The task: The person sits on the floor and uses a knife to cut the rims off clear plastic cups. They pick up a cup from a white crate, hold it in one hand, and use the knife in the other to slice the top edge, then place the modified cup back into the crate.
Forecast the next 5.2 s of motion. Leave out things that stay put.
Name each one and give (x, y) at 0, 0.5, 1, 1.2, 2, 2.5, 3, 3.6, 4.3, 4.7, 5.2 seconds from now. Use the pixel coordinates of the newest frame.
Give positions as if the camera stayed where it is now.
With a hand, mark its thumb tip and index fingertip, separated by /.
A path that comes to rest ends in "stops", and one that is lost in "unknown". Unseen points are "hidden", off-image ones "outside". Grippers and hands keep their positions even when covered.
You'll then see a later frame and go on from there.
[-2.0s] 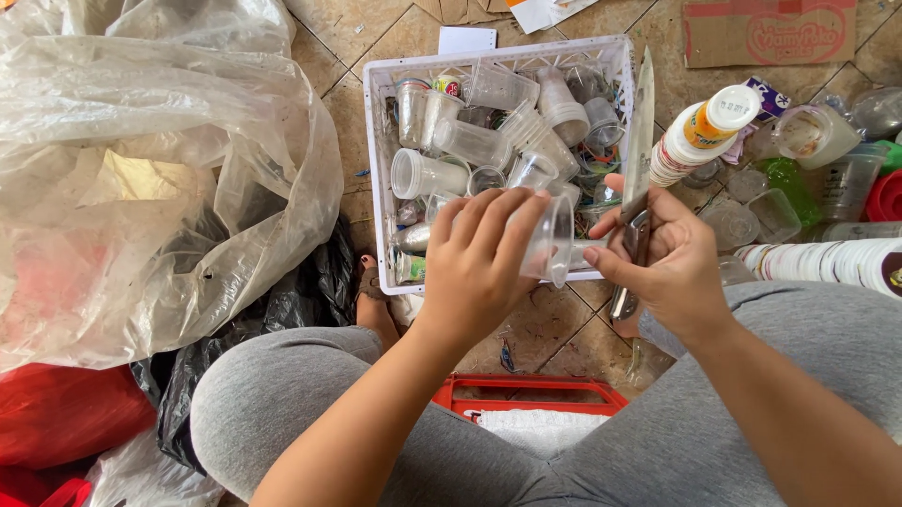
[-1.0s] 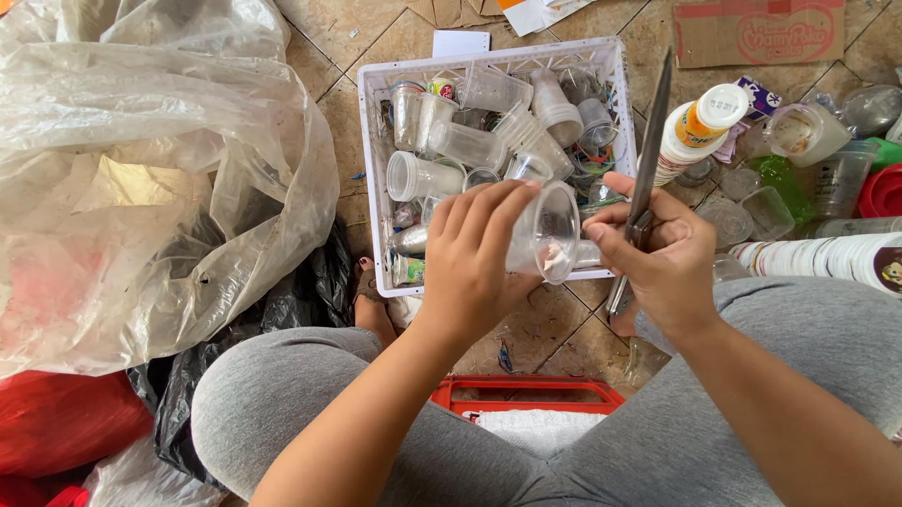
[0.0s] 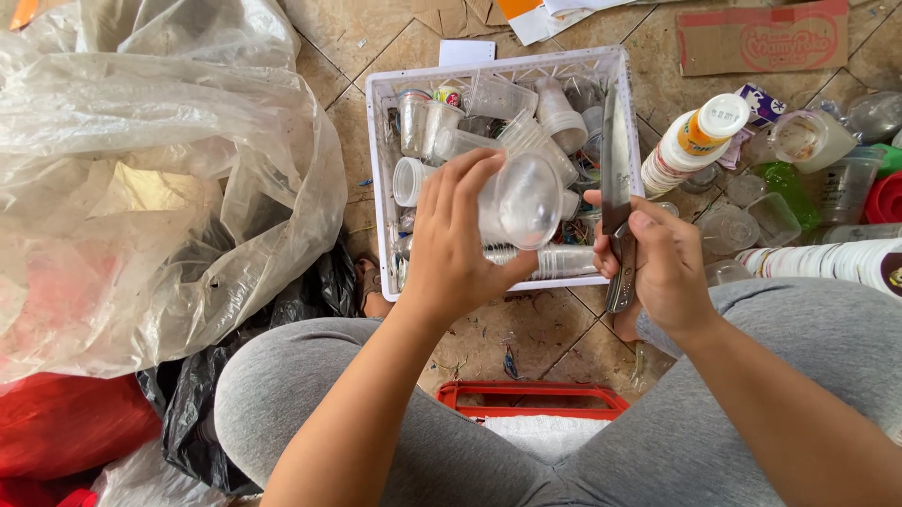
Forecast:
clear plastic cup: (510, 203) (509, 207) (492, 203) (494, 214) (497, 215) (493, 215) (495, 218) (494, 215) (507, 227) (501, 223) (503, 221)
knife with dark handle: (617, 201) (600, 209) (565, 235) (589, 230) (579, 230) (576, 230) (573, 232) (570, 238) stops
left hand: (528, 232)/(501, 156) (532, 221)/(487, 179) (529, 209)/(476, 154) (529, 217)/(486, 157) (524, 222)/(495, 165) (523, 224)/(490, 170) (525, 224)/(493, 171) (520, 223)/(487, 170) (537, 237)/(504, 179) (532, 233)/(495, 178) (536, 231)/(494, 174)
right hand: (635, 213)/(592, 193) (617, 213)/(581, 213) (579, 242)/(559, 244) (598, 225)/(594, 250) (591, 228)/(607, 252) (586, 230)/(600, 253) (583, 230)/(597, 253) (579, 235)/(590, 260) stops

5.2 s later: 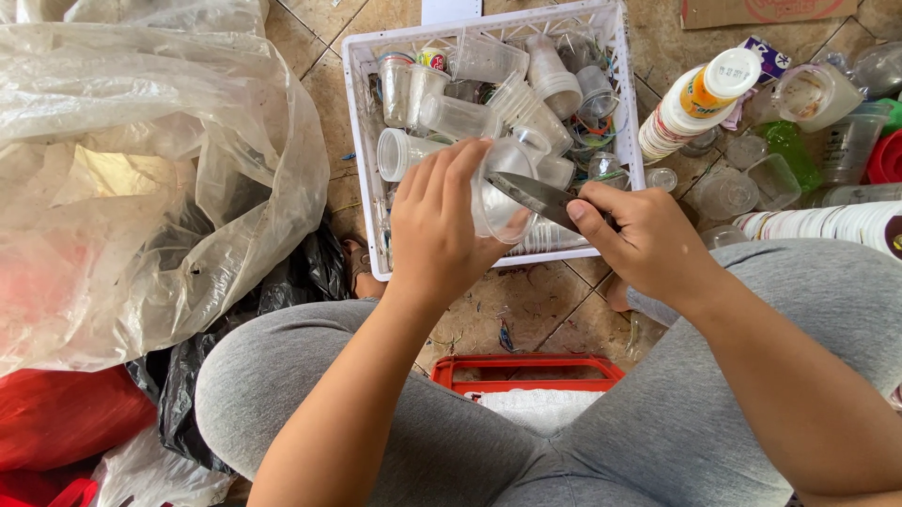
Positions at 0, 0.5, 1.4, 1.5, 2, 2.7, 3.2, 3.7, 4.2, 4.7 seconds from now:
knife with dark handle: (567, 208) (569, 204) (568, 202) (567, 201) (565, 202) (565, 206) (560, 206) (569, 195) (576, 188) (579, 190)
left hand: (531, 200)/(484, 141) (534, 198)/(491, 141) (534, 196)/(483, 139) (537, 197)/(486, 140) (534, 197)/(487, 134) (541, 204)/(501, 140) (548, 205)/(507, 138) (533, 197)/(495, 126) stops
right hand: (572, 206)/(589, 235) (574, 200)/(590, 231) (576, 201)/(593, 228) (575, 199)/(593, 230) (572, 200)/(590, 229) (571, 199)/(588, 231) (564, 202)/(584, 233) (576, 193)/(593, 224) (581, 187)/(599, 215) (582, 184)/(599, 218)

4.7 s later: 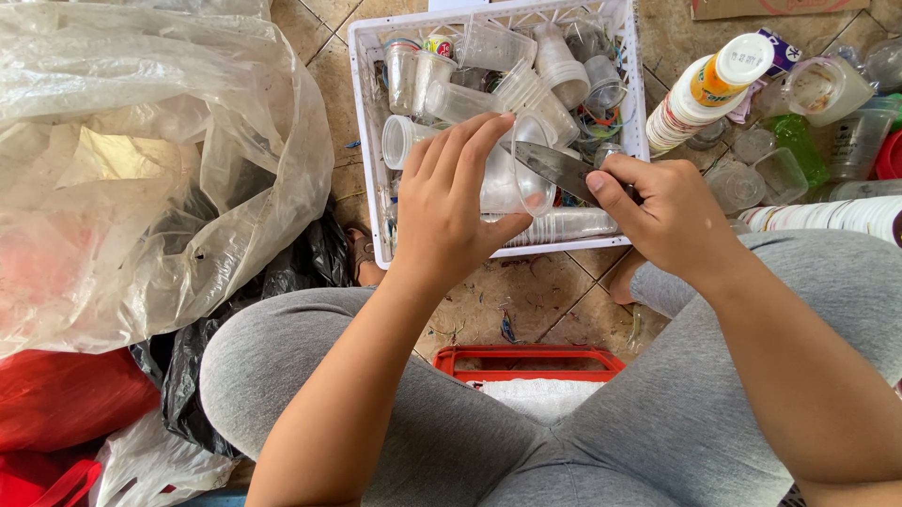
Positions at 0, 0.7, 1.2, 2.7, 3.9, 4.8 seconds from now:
clear plastic cup: (509, 169) (505, 166) (500, 165) (506, 169) (522, 174) (495, 155)
knife with dark handle: (589, 182) (582, 181) (581, 184) (565, 196) (615, 144) (578, 169)
left hand: (538, 185)/(506, 114) (541, 175)/(508, 113) (531, 168)/(502, 113) (522, 165)/(511, 121) (559, 196)/(514, 130) (513, 173)/(485, 110)
right hand: (592, 176)/(609, 211) (587, 179)/(604, 214) (586, 181)/(604, 216) (572, 192)/(585, 225) (607, 188)/(589, 156) (591, 202)/(572, 185)

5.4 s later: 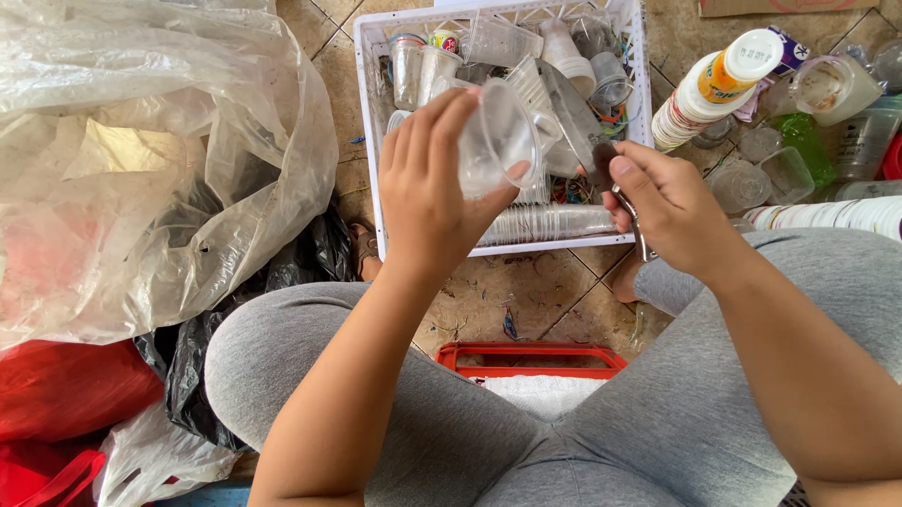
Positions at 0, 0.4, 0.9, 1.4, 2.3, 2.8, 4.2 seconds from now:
clear plastic cup: (488, 141) (481, 165) (477, 131) (477, 134) (477, 137) (476, 136) (478, 146)
knife with dark handle: (598, 158) (600, 157) (605, 158) (606, 173) (594, 185) (594, 184) (587, 189)
left hand: (527, 156)/(471, 96) (460, 125)/(506, 127) (504, 163)/(448, 82) (503, 145)/(464, 87) (504, 143)/(473, 95) (506, 140)/(467, 95) (506, 151)/(463, 113)
right hand: (616, 166)/(583, 175) (617, 168)/(586, 177) (621, 161)/(594, 186) (614, 163)/(632, 201) (603, 176)/(608, 201) (605, 174)/(612, 204) (596, 181)/(600, 206)

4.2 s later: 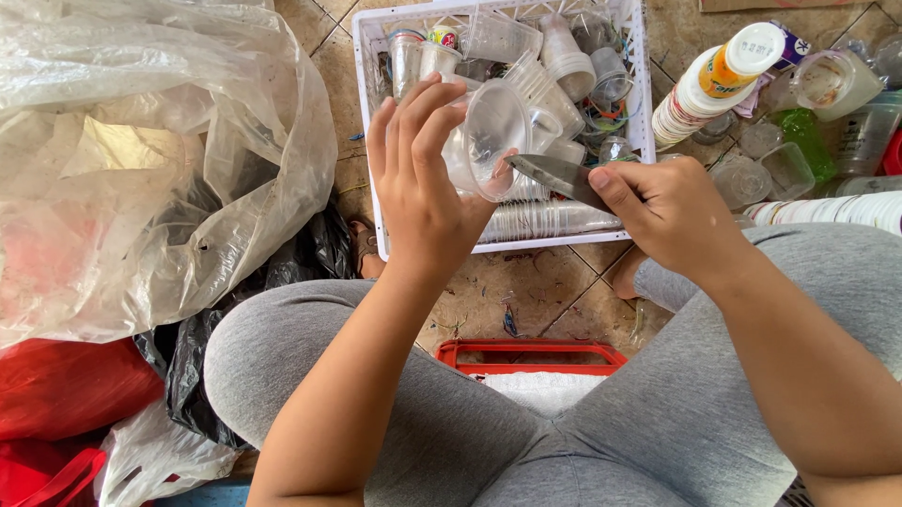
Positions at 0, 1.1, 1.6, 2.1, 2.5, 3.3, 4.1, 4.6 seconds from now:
clear plastic cup: (479, 142) (520, 169) (515, 167) (514, 167) (513, 166) (517, 167) (557, 205) (571, 224)
knife with dark handle: (589, 186) (607, 169) (598, 180) (597, 179) (599, 177) (669, 135) (674, 123) (683, 135)
left hand: (507, 147)/(464, 108) (549, 193)/(515, 117) (541, 188)/(517, 116) (543, 189)/(514, 113) (542, 189)/(518, 104) (542, 193)/(511, 98) (577, 228)/(571, 153) (582, 244)/(596, 169)
right hand: (598, 178)/(602, 203) (618, 161)/(625, 188) (609, 170)/(621, 197) (608, 170)/(622, 201) (611, 168)/(622, 199) (687, 118)/(668, 156) (648, 161)/(636, 111) (626, 196)/(647, 150)

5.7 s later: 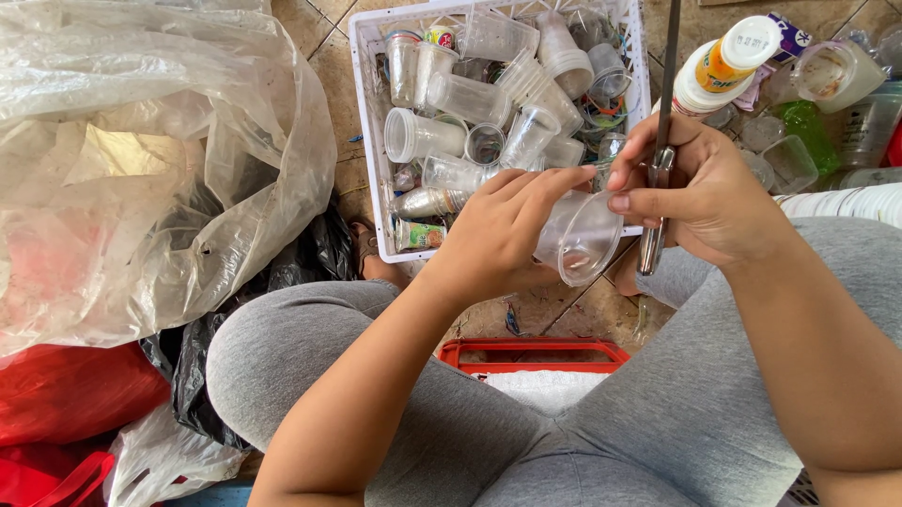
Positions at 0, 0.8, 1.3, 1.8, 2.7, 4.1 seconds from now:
clear plastic cup: (569, 232) (568, 234) (569, 234) (570, 231) (526, 130) (480, 85)
knife with dark handle: (664, 137) (659, 139) (658, 138) (654, 140) (694, 98) (689, 96)
left hand: (562, 264)/(582, 171) (554, 274)/(603, 193) (555, 268)/(582, 164) (558, 268)/(599, 180) (501, 134)/(492, 103) (440, 75)/(471, 65)
right hand: (624, 207)/(634, 154) (622, 208)/(629, 154) (623, 207)/(627, 152) (625, 202)/(627, 150) (725, 94)/(670, 97) (719, 81)/(671, 66)

